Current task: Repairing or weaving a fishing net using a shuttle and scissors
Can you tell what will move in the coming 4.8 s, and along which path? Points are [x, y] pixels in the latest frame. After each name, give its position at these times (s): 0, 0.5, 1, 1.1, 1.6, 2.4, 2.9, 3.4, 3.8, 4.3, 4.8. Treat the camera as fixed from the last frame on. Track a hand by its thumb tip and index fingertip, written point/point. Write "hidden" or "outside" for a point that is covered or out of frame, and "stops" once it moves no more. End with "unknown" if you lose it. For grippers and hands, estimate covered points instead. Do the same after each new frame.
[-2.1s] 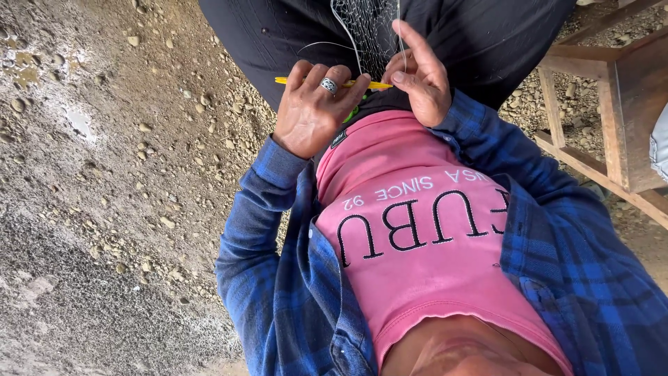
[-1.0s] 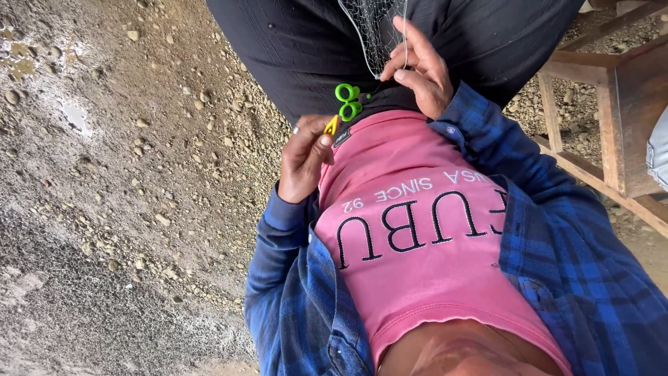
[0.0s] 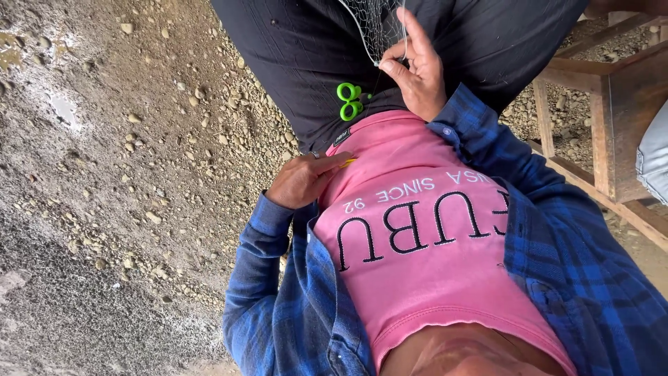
yellow netting shuttle: [347, 162] [395, 165] [357, 80] [352, 70] [335, 76] stops
green-handled scissors: [352, 100] [352, 100] [352, 100] [352, 100] [356, 100] [347, 128] [322, 108] [338, 82] [338, 82] [343, 81] [349, 78]
left hand: [334, 170]/[351, 154] [382, 173]/[411, 161] [344, 91]/[349, 74] [337, 81]/[345, 63] [361, 130]/[365, 121] [338, 141]/[346, 121] [315, 124]/[320, 100] [331, 85]/[329, 68] [327, 87]/[329, 69] [334, 85]/[335, 67] [338, 82]/[342, 64]
right hand: [382, 61]/[404, 13] [388, 65]/[401, 5] [401, 50]/[396, 7] [400, 55]/[397, 11] [397, 58]/[392, 16] [396, 58]/[390, 15] [384, 64]/[392, 7] [418, 39]/[387, 13] [416, 43]/[387, 18] [411, 42]/[387, 19] [411, 39]/[388, 19]

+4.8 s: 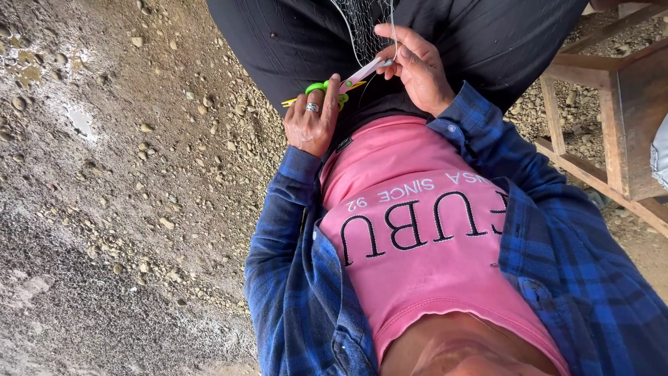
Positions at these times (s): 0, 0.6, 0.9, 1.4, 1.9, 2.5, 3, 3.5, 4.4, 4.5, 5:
green-handled scissors: [343, 87] [345, 89] [287, 70] [281, 37] [234, 62] [247, 59] [256, 47] [355, 87] [357, 74] stops
fishing net with weighted edge: [366, 28] [366, 22] [395, 0] [340, 7] [318, 21] [315, 22] outside stops
left hand: [332, 92]/[334, 75] [342, 94]/[335, 78] [314, 85]/[293, 68] [299, 50]/[288, 22] [247, 61]/[237, 47] [263, 56]/[250, 43] [278, 45]/[258, 30] [362, 113]/[367, 83] [366, 101]/[367, 64] stops
right hand: [401, 48]/[380, 28] [398, 51]/[379, 36] [405, 45]/[404, 43] [415, 17]/[406, 14] [397, 19]/[394, 24] [371, 19]/[373, 16] [384, 23]/[381, 27] [395, 16]/[389, 24] stops

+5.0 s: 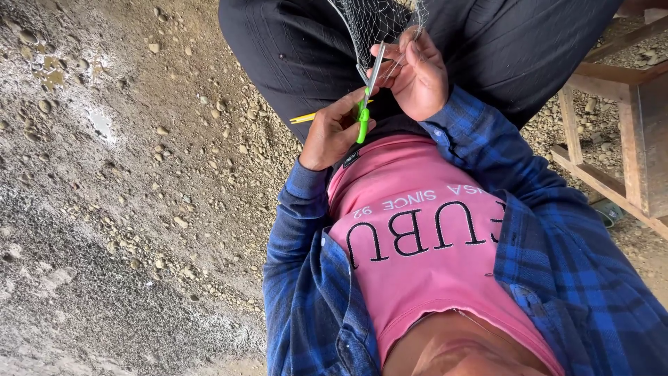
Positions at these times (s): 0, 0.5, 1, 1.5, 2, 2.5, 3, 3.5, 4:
green-handled scissors: [366, 97] [368, 104] [338, 90] [343, 78] [346, 79] [343, 97] [353, 99] [365, 63] [376, 83]
fishing net with weighted edge: [376, 23] [377, 23] [378, 23] [377, 24] [378, 26] [388, 24] [397, 22] [408, 26] [420, 25]
left hand: [376, 124]/[377, 89] [375, 128]/[378, 94] [336, 90]/[330, 72] [339, 79]/[332, 64] [340, 79]/[334, 66] [341, 115]/[333, 85] [371, 119]/[360, 93] [392, 83]/[375, 53] [398, 106]/[389, 78]
right hand: [410, 44]/[403, 50] [409, 43]/[405, 50] [410, 42]/[404, 48] [408, 45]/[402, 54] [408, 47]/[401, 57] [411, 46]/[406, 50] [408, 55]/[403, 53] [425, 48]/[442, 44] [436, 54]/[447, 36]

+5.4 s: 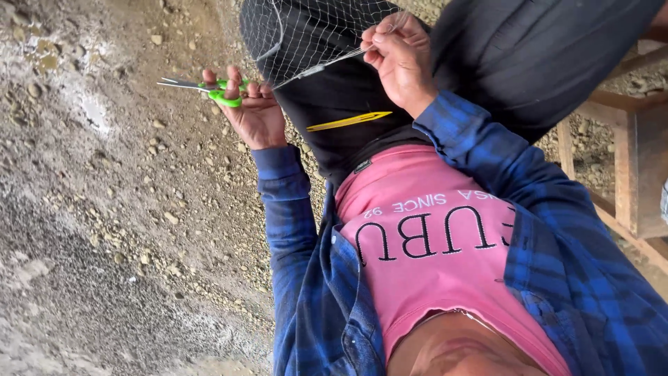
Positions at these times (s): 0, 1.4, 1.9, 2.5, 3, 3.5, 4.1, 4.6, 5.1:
green-handled scissors: [209, 88] [223, 98] [231, 59] [224, 66] [231, 70] [222, 87] [231, 83] [278, 101] [266, 88]
fishing net with weighted edge: [318, 33] [302, 41] [298, 42] [295, 43] [293, 48] [293, 41] [299, 47] [304, 50] [284, 47]
left hand: [220, 90]/[206, 74] [240, 94]/[218, 82] [248, 71]/[233, 50] [245, 72]/[225, 58] [248, 82]/[223, 62] [251, 101]/[219, 81] [246, 78]/[224, 66] [296, 114]/[267, 95] [286, 97]/[251, 77]
right hand: [375, 38]/[385, 32] [355, 45]/[357, 37] [340, 29]/[333, 19] [335, 32]/[339, 21] [329, 29]/[333, 28] [339, 47]/[343, 43] [355, 45]/[360, 41] [351, 50]/[355, 42] [310, 55]/[311, 47]

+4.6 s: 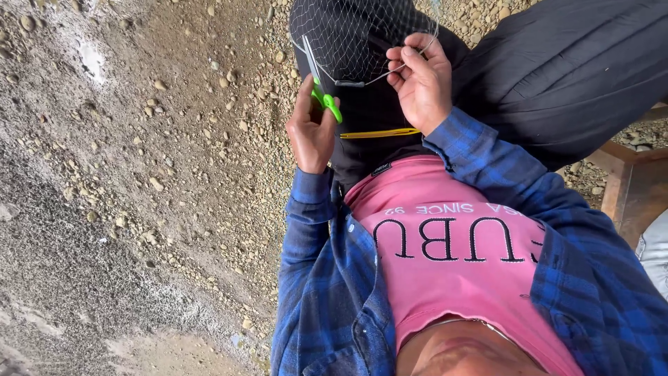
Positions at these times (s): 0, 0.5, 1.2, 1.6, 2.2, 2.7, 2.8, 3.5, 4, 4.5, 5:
green-handled scissors: [318, 85] [310, 69] [309, 59] [309, 56] [309, 55] [331, 87] [328, 84] [321, 61] [324, 55] [326, 55] [311, 62]
fishing net with weighted edge: [357, 40] [343, 33] [340, 26] [335, 27] [334, 28] [333, 27] [333, 28] [337, 19] [338, 19] [339, 19] [334, 30]
left hand: [334, 102]/[309, 76] [327, 83]/[299, 55] [328, 73]/[304, 45] [329, 71]/[302, 42] [329, 71]/[300, 42] [325, 106]/[325, 72] [317, 101]/[321, 70] [295, 75]/[300, 62] [298, 69]/[299, 65] [304, 62]/[302, 69] [305, 93]/[320, 59]
right hand: [404, 50]/[409, 44] [370, 47]/[374, 40] [370, 25]/[368, 30] [365, 17]/[363, 23] [362, 21]/[356, 24] [361, 32]/[355, 29] [361, 31]/[355, 29] [363, 37]/[359, 29] [361, 40]/[359, 30] [362, 39]/[357, 34] [378, 19]/[368, 13]

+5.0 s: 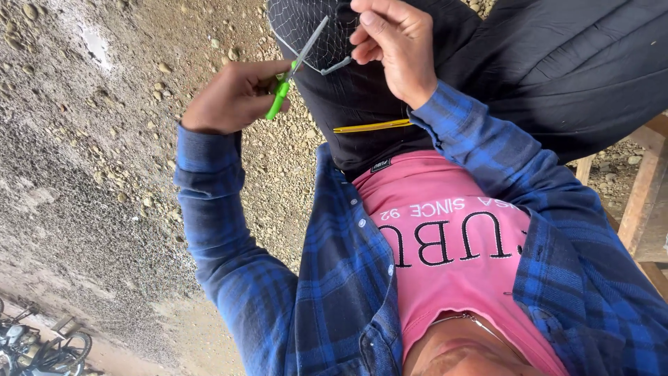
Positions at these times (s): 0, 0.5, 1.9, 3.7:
green-handled scissors: [292, 68] [305, 82] [339, 75] [344, 73]
left hand: [289, 102]/[302, 64] [311, 114]/[316, 79] [334, 102]/[333, 69] [318, 87]/[330, 49]
right hand: [363, 14]/[353, 5] [343, 16]/[345, 26] [360, 22]/[356, 23] unknown

